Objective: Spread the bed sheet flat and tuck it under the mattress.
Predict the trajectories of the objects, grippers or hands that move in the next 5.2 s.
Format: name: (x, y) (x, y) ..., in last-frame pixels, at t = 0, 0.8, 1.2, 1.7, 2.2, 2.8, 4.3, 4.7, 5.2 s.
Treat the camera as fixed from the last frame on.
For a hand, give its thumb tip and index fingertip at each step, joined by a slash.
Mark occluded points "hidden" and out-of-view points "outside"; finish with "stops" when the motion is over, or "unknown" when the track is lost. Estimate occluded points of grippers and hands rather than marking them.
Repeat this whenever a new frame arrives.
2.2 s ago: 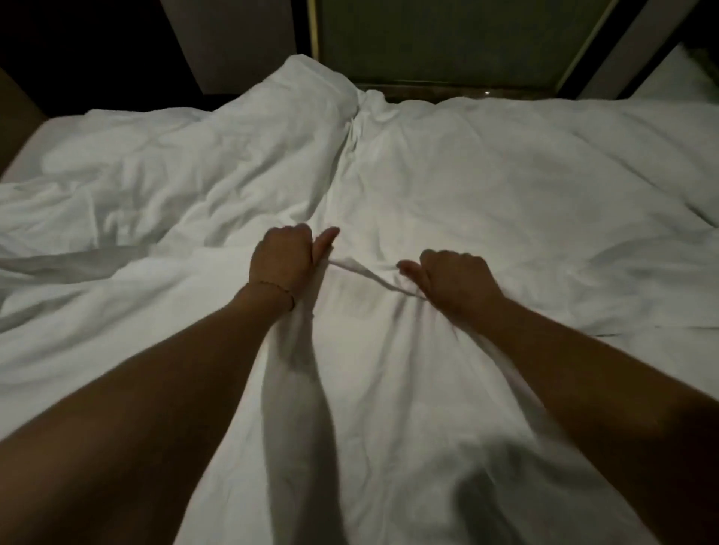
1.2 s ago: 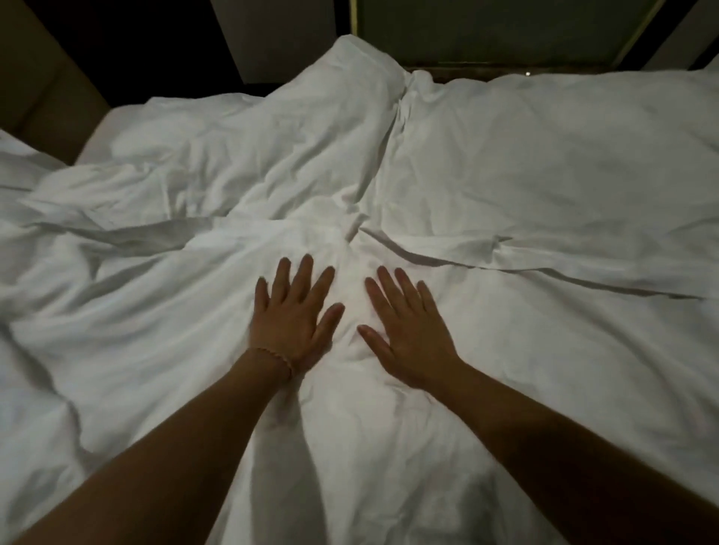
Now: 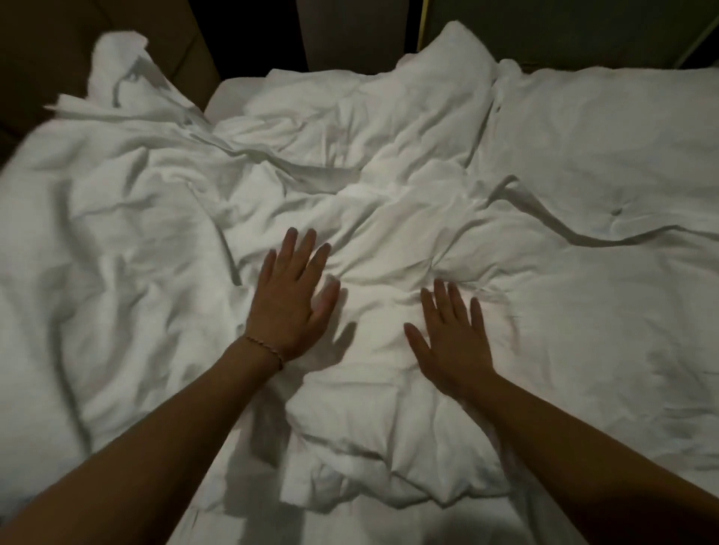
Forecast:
white bed sheet: (511, 258) (463, 296) (437, 282) (470, 271) (519, 276) (565, 263) outside outside outside
left hand: (335, 284)/(325, 244) (169, 316)/(161, 266) (159, 322)/(159, 278) (279, 342)/(279, 299) (345, 353)/(329, 311) (596, 348)/(577, 310) outside outside outside
right hand: (410, 325)/(426, 290) (268, 366)/(287, 314) (240, 387)/(253, 344) (329, 367)/(339, 324) (528, 374)/(536, 336) (615, 363)/(605, 328) outside outside outside

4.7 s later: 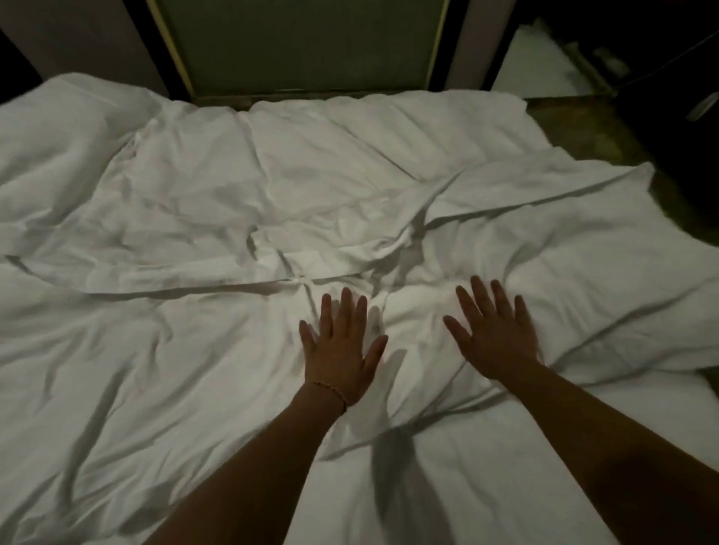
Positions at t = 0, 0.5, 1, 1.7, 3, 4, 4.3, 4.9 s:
white bed sheet: (213, 309) (362, 293) (435, 279) (494, 289) (439, 236) (375, 215) (372, 204) (395, 140)
left hand: (381, 334)/(359, 294) (543, 328)/(493, 303) (567, 320)/(518, 328) (645, 340)/(578, 350) (504, 221)/(486, 200) (438, 201)/(425, 180) (426, 191)/(412, 175) (440, 124)/(419, 110)
right hand: (451, 318)/(462, 285) (584, 310)/(588, 284) (595, 305)/(615, 302) (696, 320)/(705, 341) (550, 227)/(542, 205) (498, 225)/(504, 203) (495, 210)/(502, 186) (462, 119)/(470, 104)

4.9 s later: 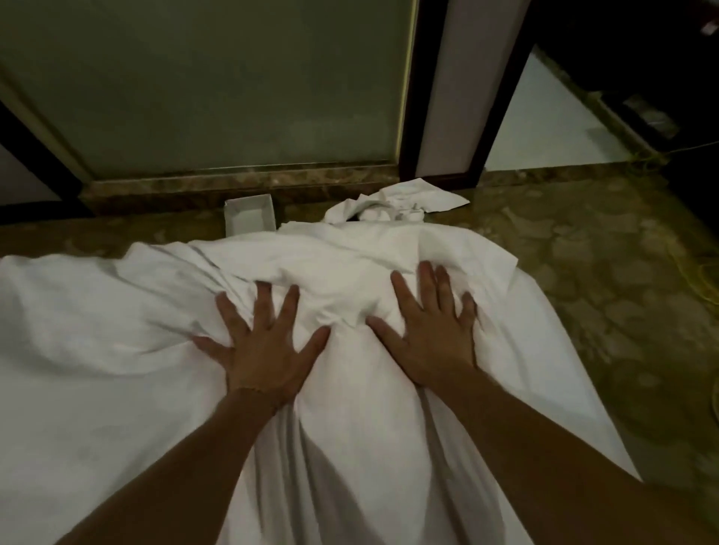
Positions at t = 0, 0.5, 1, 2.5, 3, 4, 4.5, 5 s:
white bed sheet: (191, 393) (178, 379) (122, 422) hidden outside hidden hidden hidden
left hand: (325, 326)/(289, 284) (315, 328)/(292, 292) (280, 324)/(268, 331) unknown
right hand: (375, 314)/(400, 269) (365, 269)/(400, 270) (360, 340)/(400, 350) outside (481, 510)/(504, 419) unknown

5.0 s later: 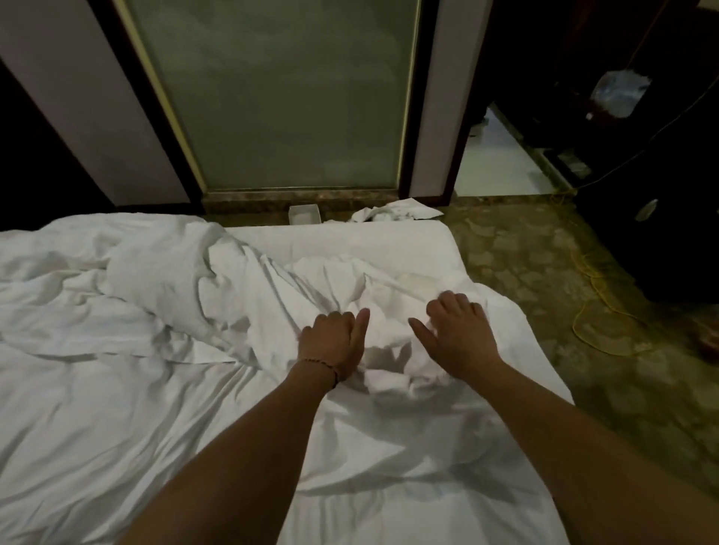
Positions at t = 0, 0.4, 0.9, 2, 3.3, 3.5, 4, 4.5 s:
white bed sheet: (213, 365) (253, 333) (249, 329) (326, 351) (264, 316) (273, 312) (302, 295) (308, 306)
left hand: (364, 312)/(350, 334) (391, 282)/(377, 301) (365, 312)/(338, 338) (435, 350)/(412, 371) (343, 266)/(327, 268) (347, 270)/(332, 275) (364, 256)/(350, 253) (371, 279)/(353, 269)
right hand: (414, 317)/(433, 317) (421, 307)/(438, 306) (432, 309)/(462, 329) (556, 331)/(563, 343) (357, 260)/(370, 264) (379, 247)/(386, 259) (487, 220)/(487, 229) (462, 250)/(472, 268)

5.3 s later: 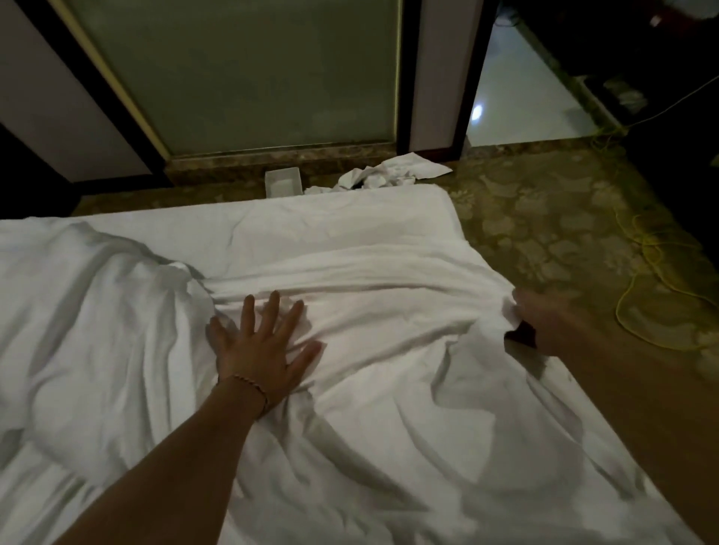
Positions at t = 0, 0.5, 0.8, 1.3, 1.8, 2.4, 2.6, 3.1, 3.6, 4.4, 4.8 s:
white bed sheet: (185, 393) (173, 413) (175, 417) (172, 444) (129, 483) (154, 489) (153, 495) (181, 436) (187, 349) (303, 359) (304, 375)
left hand: (316, 343)/(298, 297) (304, 353)/(284, 309) (299, 367)/(280, 322) (301, 381)/(278, 331) (276, 414)/(254, 360) (288, 434)/(263, 380) (283, 446)/(258, 386) (310, 368)/(286, 318) (329, 275)/(309, 254) (336, 258)/(306, 263) (345, 283)/(311, 278)
right hand: (502, 299)/(503, 306) (537, 283)/(531, 287) (570, 329)/(568, 332) (569, 305)/(585, 349) (475, 329)/(495, 301) (581, 454)/(609, 422) (603, 413)/(637, 386) (508, 384)/(526, 359) (402, 238)/(429, 245) (431, 202)/(445, 210) (445, 247)/(460, 258)

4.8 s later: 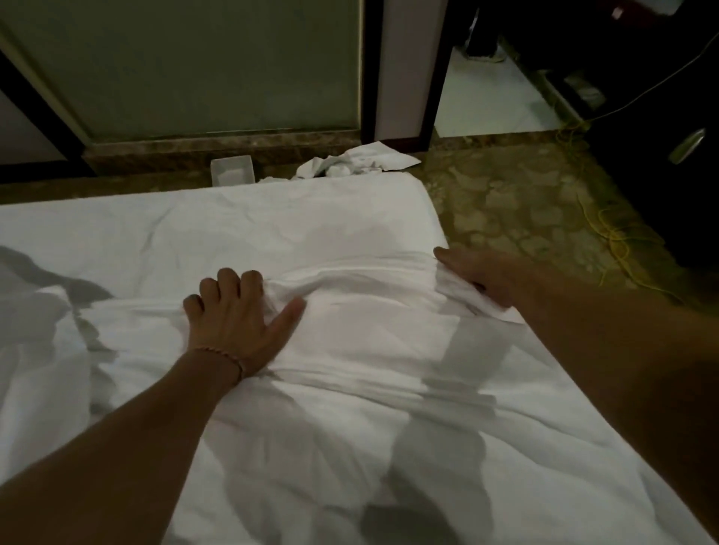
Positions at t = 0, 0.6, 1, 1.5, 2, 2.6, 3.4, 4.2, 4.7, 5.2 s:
white bed sheet: (242, 438) (244, 446) (249, 436) (261, 423) (229, 501) outside outside outside outside outside
left hand: (298, 303)/(251, 297) (297, 304)/(253, 283) (299, 299)/(252, 284) (323, 297)/(270, 284) (326, 344)/(303, 281) (291, 429)/(267, 360) outside outside outside outside
right hand: (430, 251)/(446, 263) (415, 231)/(428, 249) (430, 226)/(469, 258) (468, 247)/(503, 258) (346, 343)/(346, 298) (341, 412)/(363, 341) outside outside outside/(1, 298) outside

